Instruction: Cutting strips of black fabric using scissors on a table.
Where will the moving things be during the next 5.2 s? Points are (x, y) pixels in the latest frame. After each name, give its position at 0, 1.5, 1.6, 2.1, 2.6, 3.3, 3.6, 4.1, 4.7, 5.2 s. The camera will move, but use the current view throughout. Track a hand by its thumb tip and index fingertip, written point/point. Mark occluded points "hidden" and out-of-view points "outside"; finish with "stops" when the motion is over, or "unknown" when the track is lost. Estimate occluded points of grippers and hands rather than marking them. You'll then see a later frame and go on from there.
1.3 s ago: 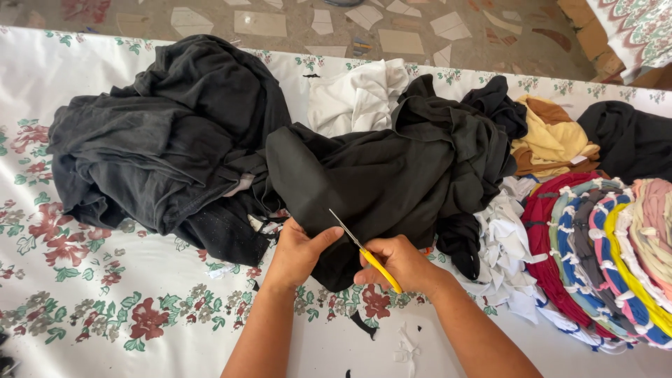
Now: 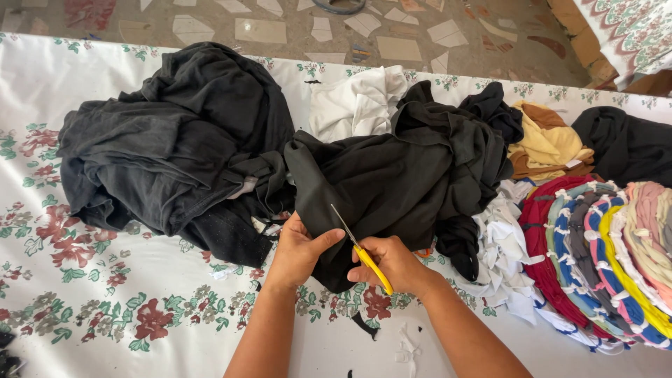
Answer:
left hand: (340, 233)/(334, 208) (334, 227)/(322, 199) (340, 233)/(326, 204) (345, 241)/(336, 209) (344, 236)/(334, 204) (345, 240)/(336, 203) (350, 255)/(348, 223) (339, 234)/(331, 203) (346, 248)/(344, 215) (343, 248)/(339, 210)

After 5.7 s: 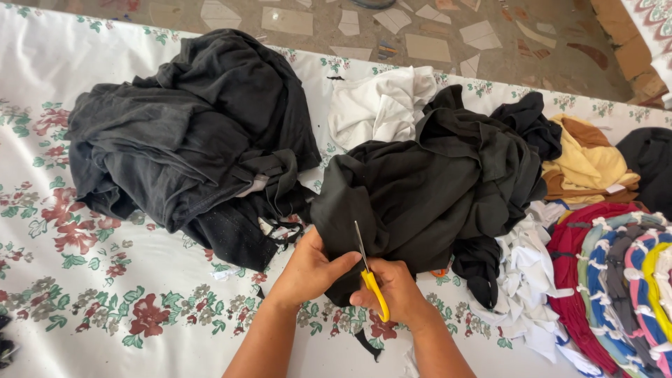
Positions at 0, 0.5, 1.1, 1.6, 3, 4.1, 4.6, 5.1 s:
left hand: (355, 256)/(355, 222) (347, 236)/(345, 219) (360, 251)/(353, 223) (342, 230)/(347, 217) (360, 250)/(354, 217) (357, 250)/(351, 206) (359, 254)/(357, 210) (355, 253)/(349, 205)
right hand: (350, 300)/(362, 285) (348, 296)/(361, 284) (350, 293)/(361, 285) (351, 291)/(361, 283) (350, 288)/(365, 287) stops

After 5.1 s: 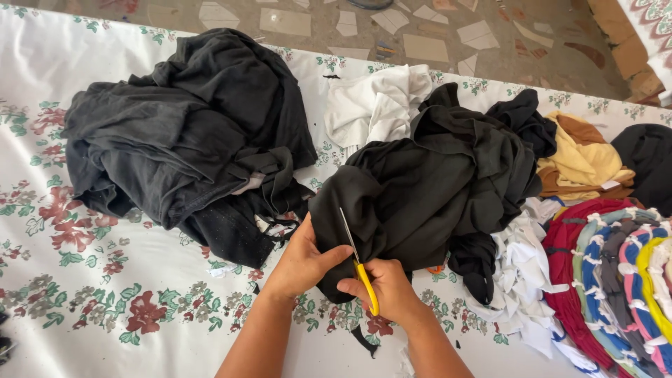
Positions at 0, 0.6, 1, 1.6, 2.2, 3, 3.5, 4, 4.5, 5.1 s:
yellow-handled scissors: (359, 266) (461, 175) (424, 162) (579, 153) (388, 171) (569, 122) (423, 198) (424, 202) (392, 275) (375, 264)
large black fabric piece: (423, 182) (420, 180) (417, 197) (438, 182) (439, 190) (429, 183) (442, 181) (450, 176) stops
left hand: (349, 251)/(343, 203) (344, 245)/(362, 235) (377, 261)/(393, 268) (341, 204)/(333, 184) (383, 269)/(387, 261) (307, 239)/(325, 203) (344, 224)/(341, 236) (335, 206)/(359, 213) (342, 174)/(375, 187) (351, 230)/(369, 198)
right hand: (342, 285)/(358, 289) (431, 194)/(452, 174) (425, 184)/(432, 165) (542, 153)/(580, 141) (390, 183)/(399, 167) (524, 125)/(555, 121) (401, 215)/(417, 190) (399, 226)/(416, 185) (377, 295)/(383, 274) (355, 283)/(365, 272)

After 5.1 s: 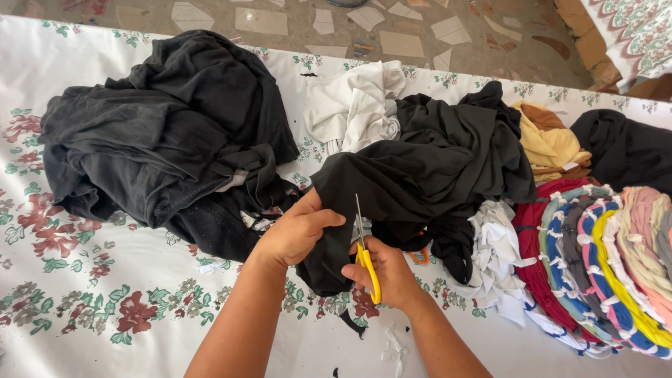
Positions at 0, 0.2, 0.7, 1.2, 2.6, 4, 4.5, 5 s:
yellow-handled scissors: (363, 251) (359, 254) (355, 264) (355, 261) (356, 257) (353, 252) (353, 257) (357, 262)
left hand: (339, 218)/(355, 187) (329, 225)/(346, 191) (319, 238)/(338, 193) (331, 225)/(335, 188) (337, 227)/(342, 196) (337, 225)/(339, 190) (335, 224)/(333, 188) (333, 219)/(333, 200)
right hand: (345, 270)/(354, 260) (340, 272)/(347, 266) (334, 284)/(345, 273) (334, 279)/(350, 281) (335, 277)/(348, 280) (334, 273)/(348, 277) (334, 273)/(349, 278) (340, 276)/(353, 284)

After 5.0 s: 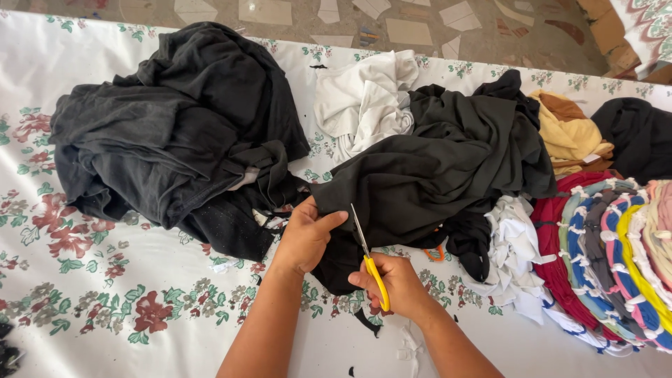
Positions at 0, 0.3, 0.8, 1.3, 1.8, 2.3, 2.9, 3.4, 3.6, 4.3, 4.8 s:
yellow-handled scissors: (369, 259) (366, 251) (366, 250) (366, 262) (364, 255) (362, 252) (358, 250) (356, 241) (354, 238) (347, 235) (349, 233)
left hand: (343, 216)/(343, 197) (347, 225)/(344, 187) (352, 234)/(346, 178) (345, 218)/(345, 202) (353, 232)/(347, 187) (352, 240)/(339, 186) (345, 224)/(326, 167) (343, 229)/(326, 170) (342, 229)/(326, 170) (332, 213)/(308, 165) (332, 216)/(310, 166)
right hand: (351, 274)/(364, 282) (348, 271)/(361, 276) (349, 270)/(361, 276) (349, 281)/(366, 288) (347, 273)/(359, 279) (344, 265)/(356, 273) (340, 263)/(353, 270) (340, 257)/(355, 266) (338, 251)/(353, 264) (332, 250)/(348, 259) (331, 248)/(350, 257)

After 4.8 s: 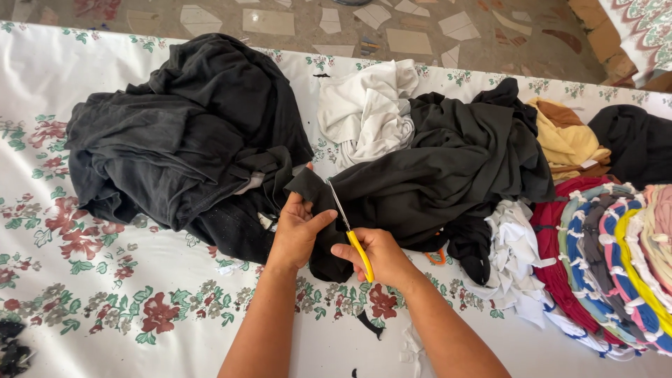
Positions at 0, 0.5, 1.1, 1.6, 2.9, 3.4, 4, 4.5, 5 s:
yellow-handled scissors: (351, 233) (373, 212) (395, 205) (408, 213) (464, 221) (469, 212) (438, 223) (430, 221) (432, 220)
black fabric strip: (324, 226) (336, 228) (353, 237) (357, 233) (399, 241) (373, 239) (365, 251) (364, 252) (368, 255)
left hand: (334, 216)/(312, 167) (331, 208)/(331, 179) (352, 232)/(350, 219) (351, 231)/(348, 218) (395, 259)/(397, 250) (364, 240)/(337, 245) (384, 239)/(376, 225) (379, 233)/(378, 221) (377, 230)/(376, 227)
right hand: (333, 248)/(352, 257) (345, 229)/(353, 223) (369, 222)/(371, 213) (375, 228)/(382, 210) (427, 239)/(435, 215) (423, 220)/(440, 208) (399, 243)/(410, 224) (389, 233)/(401, 217) (393, 231)/(405, 221)

